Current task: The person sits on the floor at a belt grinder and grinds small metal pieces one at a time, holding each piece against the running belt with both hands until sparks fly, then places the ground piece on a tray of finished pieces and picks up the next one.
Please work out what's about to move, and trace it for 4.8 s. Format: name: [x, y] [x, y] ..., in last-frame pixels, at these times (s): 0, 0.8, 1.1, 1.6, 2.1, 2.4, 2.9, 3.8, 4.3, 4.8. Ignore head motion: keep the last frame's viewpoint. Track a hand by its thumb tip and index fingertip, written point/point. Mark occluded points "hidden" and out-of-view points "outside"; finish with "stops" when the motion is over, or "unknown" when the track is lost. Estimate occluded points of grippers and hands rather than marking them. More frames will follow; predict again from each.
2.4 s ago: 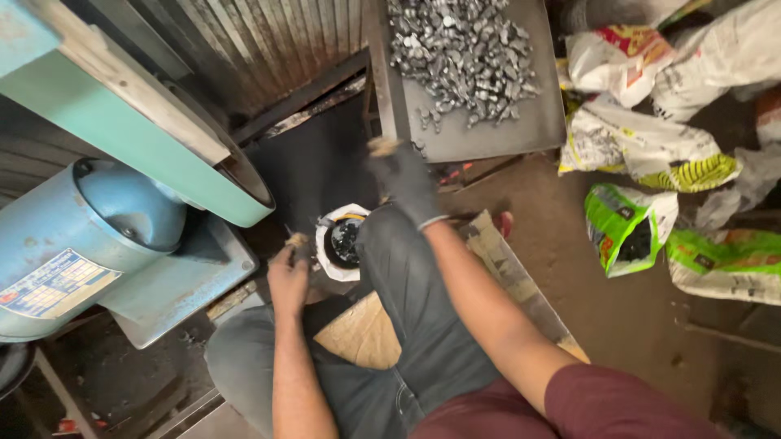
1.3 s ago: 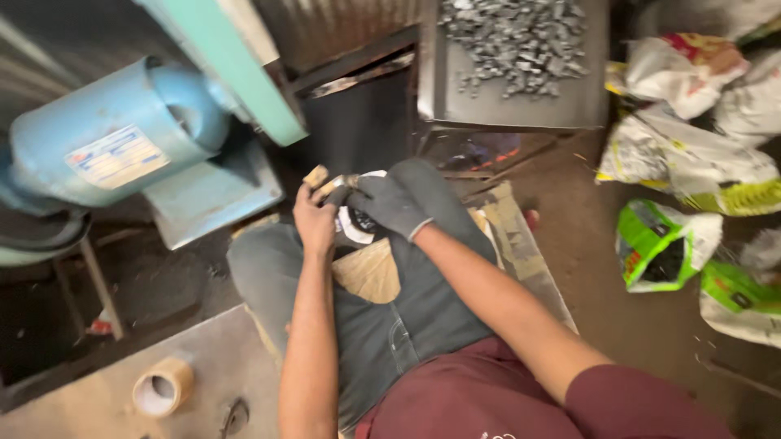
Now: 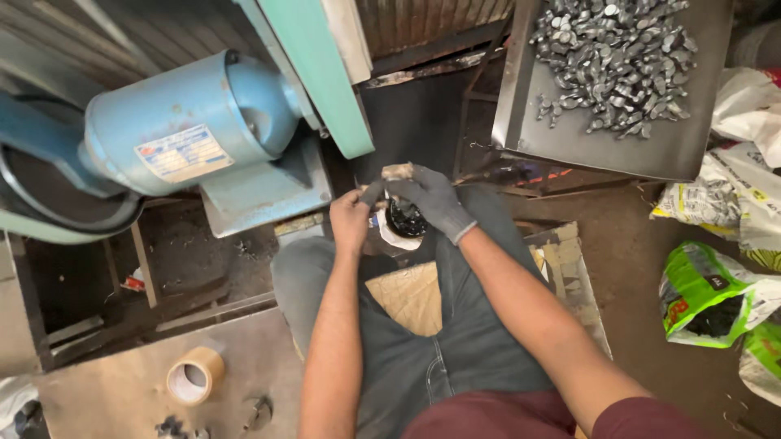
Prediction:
small metal piece: [386, 189] [385, 182] [369, 167] [378, 174] [380, 154] [380, 160] hidden hidden hidden hidden
small metal piece: hidden hidden hidden hidden hidden hidden hidden [378, 178] [373, 162] [374, 182]
left hand: [373, 193]/[374, 195] [377, 193]/[370, 185] [363, 188]/[361, 178] [360, 189]/[357, 174] [357, 183]/[376, 166] [357, 191]/[370, 178] [440, 212]/[441, 193] [370, 196]/[368, 176] [364, 182]/[369, 166] [370, 185]/[370, 189]
right hand: [394, 183]/[388, 172] [388, 199]/[387, 194] [375, 180]/[378, 173] [379, 182]/[377, 163] [386, 140]/[384, 139] [396, 157]/[393, 150] unknown

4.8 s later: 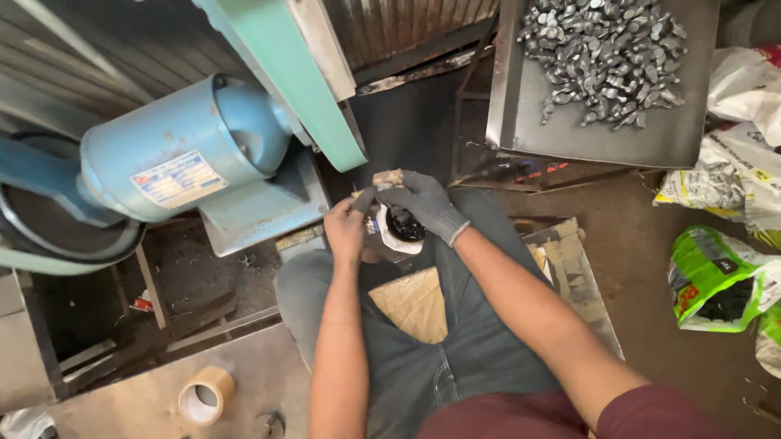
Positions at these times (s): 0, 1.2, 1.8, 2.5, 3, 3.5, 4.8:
small metal piece: [372, 193] [362, 179] [375, 189] hidden hidden hidden hidden
small metal piece: hidden hidden hidden hidden [438, 165] [366, 186] [372, 162]
left hand: [368, 196]/[368, 200] [356, 194]/[353, 184] [362, 195]/[366, 184] [378, 219]/[377, 205] [405, 210]/[404, 188] [359, 208]/[353, 188] [358, 189]/[371, 171]
right hand: [384, 188]/[380, 181] [369, 184]/[372, 187] [384, 177]/[383, 172] [507, 122]/[517, 116] [448, 162]/[453, 147] [379, 210]/[379, 203] [381, 150]/[377, 154]

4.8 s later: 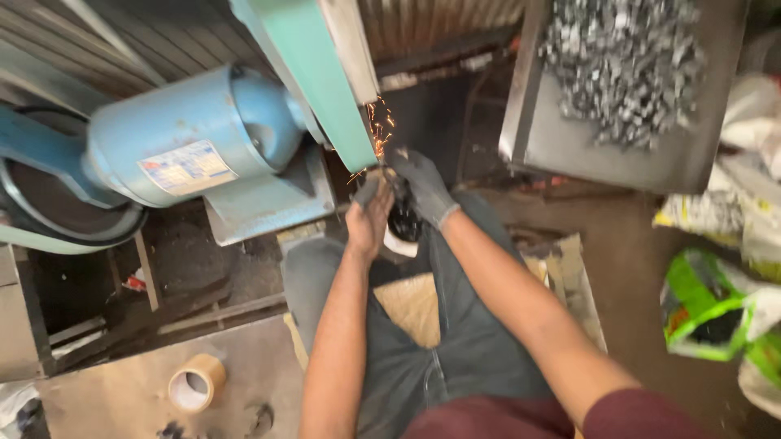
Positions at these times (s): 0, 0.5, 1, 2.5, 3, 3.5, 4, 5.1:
small metal piece: [382, 162] [384, 190] [371, 172] hidden hidden hidden hidden hidden
small metal piece: hidden hidden hidden hidden [415, 207] [370, 180] [382, 181] hidden
left hand: [365, 187]/[379, 169] [370, 201]/[367, 189] [367, 189]/[363, 178] [424, 234]/[420, 211] [385, 221]/[385, 193] [363, 202]/[367, 189] [374, 205]/[372, 192] [342, 206]/[351, 197]
right hand: [392, 150]/[388, 155] [389, 206]/[391, 206] [382, 181]/[382, 178] [554, 148]/[553, 131] [406, 227]/[411, 187] [377, 194]/[378, 199] [386, 201]/[386, 184] [385, 187]/[378, 183]

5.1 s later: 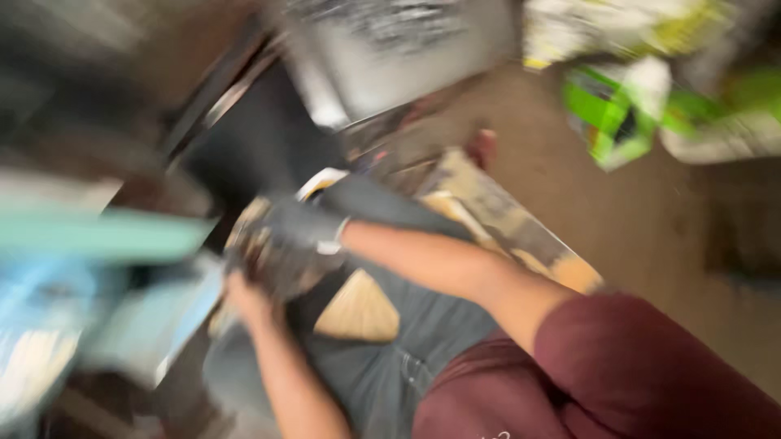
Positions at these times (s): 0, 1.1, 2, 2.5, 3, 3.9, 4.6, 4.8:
small metal piece: hidden [233, 222] [234, 206] hidden hidden hidden hidden hidden
left hand: [232, 264]/[238, 248] [242, 251]/[234, 246] [232, 241]/[245, 212] [273, 247]/[265, 236] [320, 244]/[307, 228] [289, 206]/[267, 186] [255, 255]/[239, 233] [255, 241]/[253, 220]
right hand: [248, 227]/[240, 227] [237, 235]/[238, 227] [228, 194]/[228, 190] [309, 128]/[299, 111] [352, 79]/[342, 58] unknown

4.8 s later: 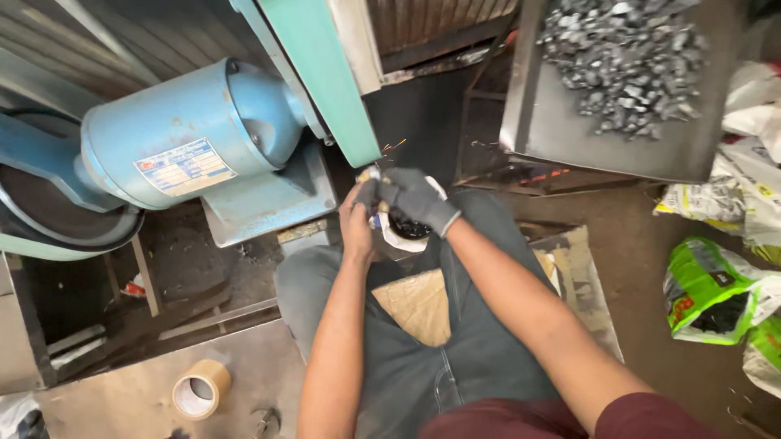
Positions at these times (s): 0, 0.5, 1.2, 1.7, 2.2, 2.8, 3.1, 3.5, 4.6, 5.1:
small metal piece: [372, 173] [389, 180] [385, 159] [388, 189] [370, 168] [378, 159] hidden hidden hidden hidden
small metal piece: hidden hidden hidden hidden hidden hidden hidden hidden [419, 221] [398, 190]
left hand: [368, 199]/[375, 181] [378, 207]/[375, 194] [361, 185]/[378, 168] [372, 196]/[366, 185] [366, 189]/[360, 175] [368, 188]/[377, 171] [358, 195]/[374, 176] [396, 219]/[391, 202] [403, 205]/[385, 181] [422, 186]/[398, 136]
right hand: [379, 187]/[380, 187] [392, 198]/[396, 181] [393, 152]/[387, 152] [388, 202]/[386, 197] [382, 179]/[384, 174] [391, 156]/[388, 156] [386, 151]/[382, 144] [555, 103]/[595, 97] [422, 230]/[425, 207] [425, 196]/[422, 181]

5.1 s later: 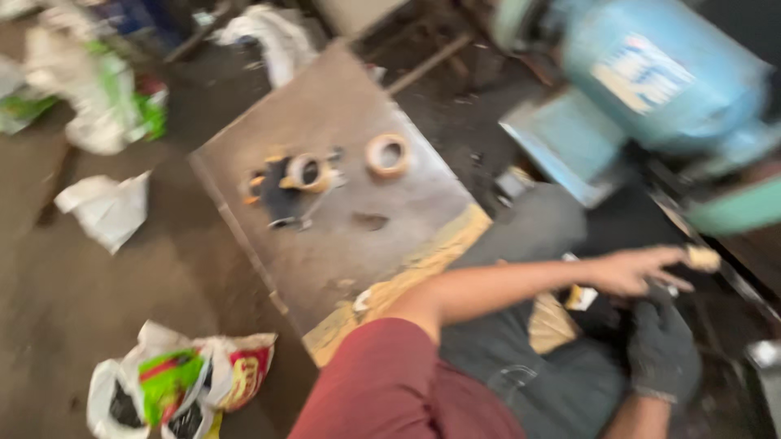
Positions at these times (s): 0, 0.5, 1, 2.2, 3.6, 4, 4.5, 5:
small metal piece: [631, 271] [636, 247] [632, 272] [626, 250] [667, 254] hidden hidden hidden
small metal piece: hidden hidden hidden hidden hidden hidden [637, 293] [628, 240]
left hand: [670, 294]/[728, 256] [604, 243]/[616, 243] [600, 257]/[605, 256] [595, 243]/[610, 233] [613, 239]/[622, 247] [582, 285]/[595, 278] [598, 269]/[623, 253] [595, 246]/[607, 239]
right hand: [646, 300]/[652, 293] [635, 249]/[619, 254] [629, 273]/[647, 262] [628, 261]/[621, 260] [675, 269]/[683, 261] [778, 404]/outside [622, 288]/[652, 277] [624, 249]/[615, 251]

